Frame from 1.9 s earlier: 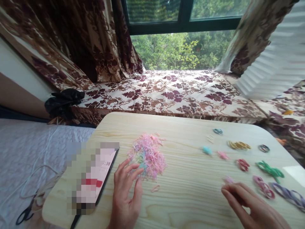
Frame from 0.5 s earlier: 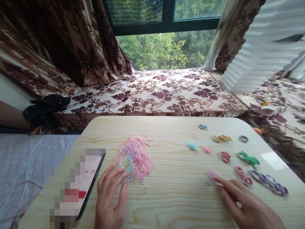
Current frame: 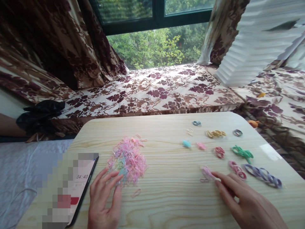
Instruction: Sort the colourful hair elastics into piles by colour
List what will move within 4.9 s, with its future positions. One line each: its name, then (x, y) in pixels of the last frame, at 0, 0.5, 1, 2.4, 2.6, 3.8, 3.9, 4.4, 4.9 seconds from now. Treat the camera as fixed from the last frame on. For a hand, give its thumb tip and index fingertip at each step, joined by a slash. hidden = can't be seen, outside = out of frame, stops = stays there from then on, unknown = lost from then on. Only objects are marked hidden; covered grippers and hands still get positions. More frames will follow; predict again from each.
small lilac hair elastic: (204, 181) (204, 176) (206, 174) hidden hidden hidden hidden hidden hidden
small pink hair elastic: (136, 193) (136, 193) (136, 193) (136, 193) (136, 193) (136, 193) (136, 193) (138, 192) (191, 164)
left hand: (118, 186)/(123, 177) (119, 186)/(124, 178) (118, 185)/(123, 178) (111, 187)/(117, 177) (110, 188)/(116, 178) (110, 188)/(116, 177) (109, 188)/(116, 177) (110, 188)/(117, 177) (113, 186)/(118, 177)
right hand: (217, 181)/(209, 172) (217, 192)/(203, 177) (220, 180)/(211, 169) (152, 178)/(147, 170) (152, 174)/(147, 166) (142, 187)/(144, 190) (139, 187)/(141, 192) (140, 183)/(142, 193) (188, 164)/(192, 166)

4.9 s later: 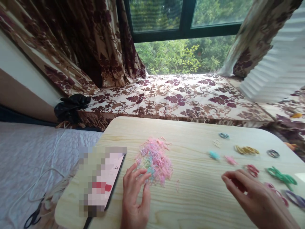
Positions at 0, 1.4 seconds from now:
right hand: (221, 177)/(223, 181) (200, 189)/(201, 188)

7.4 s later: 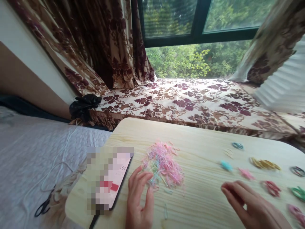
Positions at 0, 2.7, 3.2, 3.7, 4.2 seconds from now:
small turquoise hair elastic: (222, 188) (226, 173) (226, 173) (226, 173) hidden
small turquoise hair elastic: (166, 211) hidden hidden (235, 188) (233, 174)

